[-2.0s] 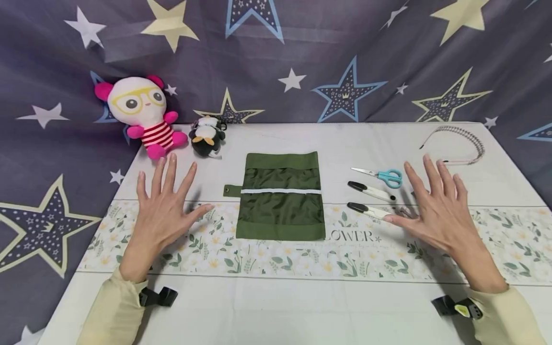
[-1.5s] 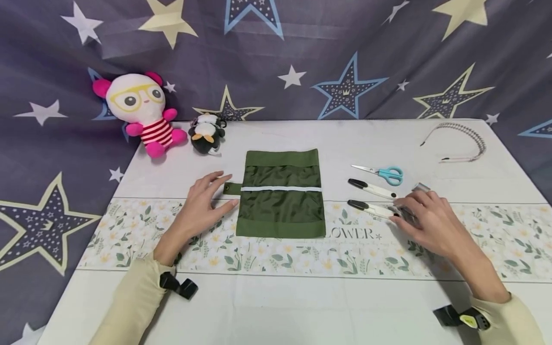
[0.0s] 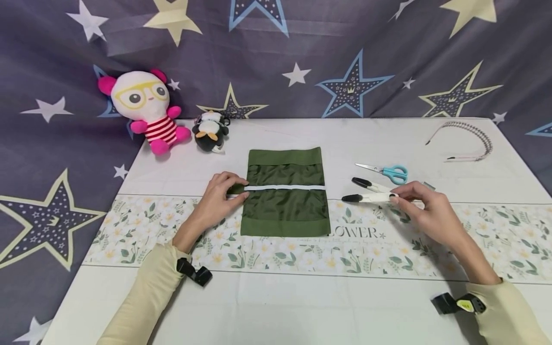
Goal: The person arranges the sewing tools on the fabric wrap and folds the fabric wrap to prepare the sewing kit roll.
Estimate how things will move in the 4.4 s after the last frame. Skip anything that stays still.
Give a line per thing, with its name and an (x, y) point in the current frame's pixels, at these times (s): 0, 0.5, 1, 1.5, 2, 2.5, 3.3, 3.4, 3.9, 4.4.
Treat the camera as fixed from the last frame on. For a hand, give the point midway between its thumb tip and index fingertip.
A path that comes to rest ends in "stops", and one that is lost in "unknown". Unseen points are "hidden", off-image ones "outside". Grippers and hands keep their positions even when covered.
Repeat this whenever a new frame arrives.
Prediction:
white thread snips with black cap: (369, 197) (362, 188) (350, 176) (328, 166) (308, 165) (299, 167) (288, 171) (288, 172) (284, 178) (283, 182)
right hand: (386, 196) (377, 177) (363, 162) (338, 151) (318, 149) (305, 147) (288, 152) (287, 153) (281, 157) (279, 161)

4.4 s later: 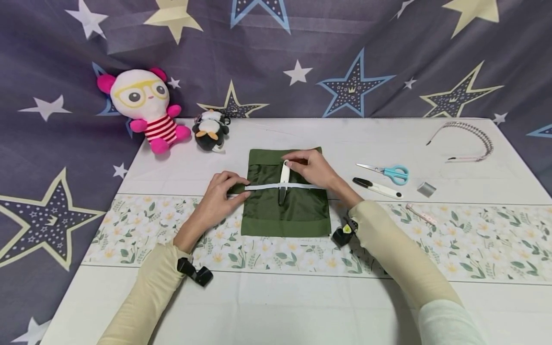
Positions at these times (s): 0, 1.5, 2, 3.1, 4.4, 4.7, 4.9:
white thread snips with black cap: (284, 182) (282, 194) stops
right hand: (280, 161) (277, 173) (275, 175) (301, 172) (393, 186) (395, 192) (395, 194)

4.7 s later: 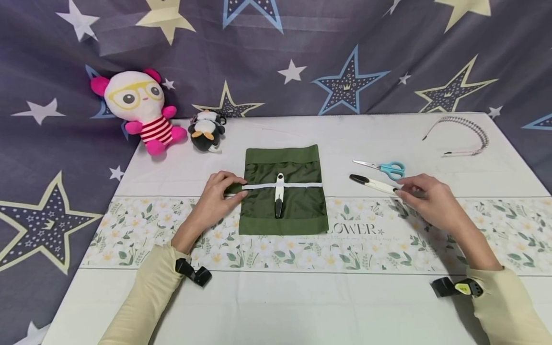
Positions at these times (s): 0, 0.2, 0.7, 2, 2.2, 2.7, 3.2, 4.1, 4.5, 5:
white thread snips with black cap: (373, 184) (373, 184) (373, 184) (374, 176) (373, 174) (370, 169) (354, 163) (319, 158) (306, 159) (293, 160)
right hand: (391, 188) (391, 190) (389, 192) (390, 176) (389, 172) (384, 162) (366, 153) (330, 145) (315, 144) (300, 144)

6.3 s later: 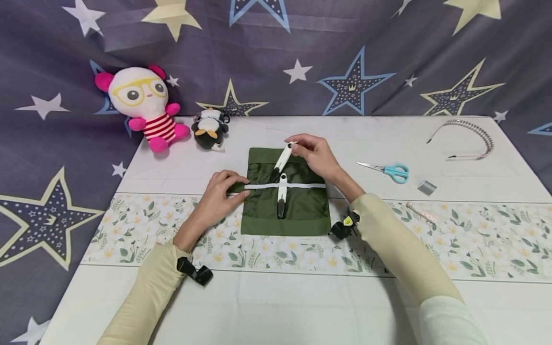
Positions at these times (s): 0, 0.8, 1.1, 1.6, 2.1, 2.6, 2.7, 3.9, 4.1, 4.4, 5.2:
white thread snips with black cap: (280, 164) (278, 164) (277, 165) (277, 166) (277, 166) (273, 167) (272, 168) (270, 177) (270, 177) (271, 180) (269, 187)
right hand: (284, 144) (278, 143) (277, 144) (278, 145) (277, 146) (270, 148) (270, 149) (266, 156) (266, 157) (265, 160) (264, 167)

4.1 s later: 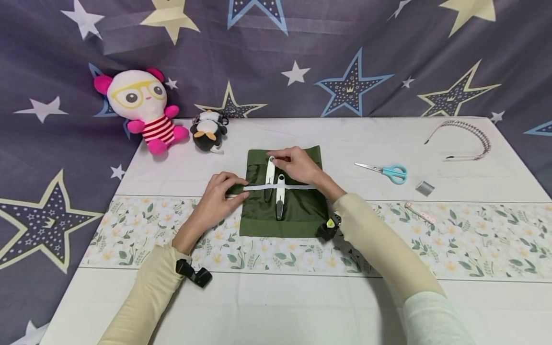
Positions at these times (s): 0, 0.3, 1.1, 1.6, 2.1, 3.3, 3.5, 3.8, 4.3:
white thread snips with black cap: (269, 178) (269, 181) (268, 188) (269, 192) stops
right hand: (265, 158) (264, 161) (263, 168) (262, 172) (262, 175) (279, 165) (291, 162) (313, 157) (357, 154)

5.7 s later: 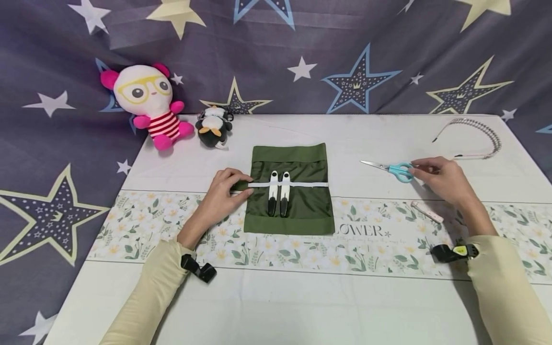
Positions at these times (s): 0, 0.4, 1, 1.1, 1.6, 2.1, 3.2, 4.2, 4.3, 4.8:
blue-handled scissors: (391, 170) (391, 169) (392, 168) (392, 168) (393, 163) (393, 161) (372, 155) (340, 158) (336, 159) (328, 162)
right hand: (404, 167) (402, 169) (405, 164) (405, 163) (407, 157) (408, 154) (384, 144) (349, 143) (347, 144) (338, 147)

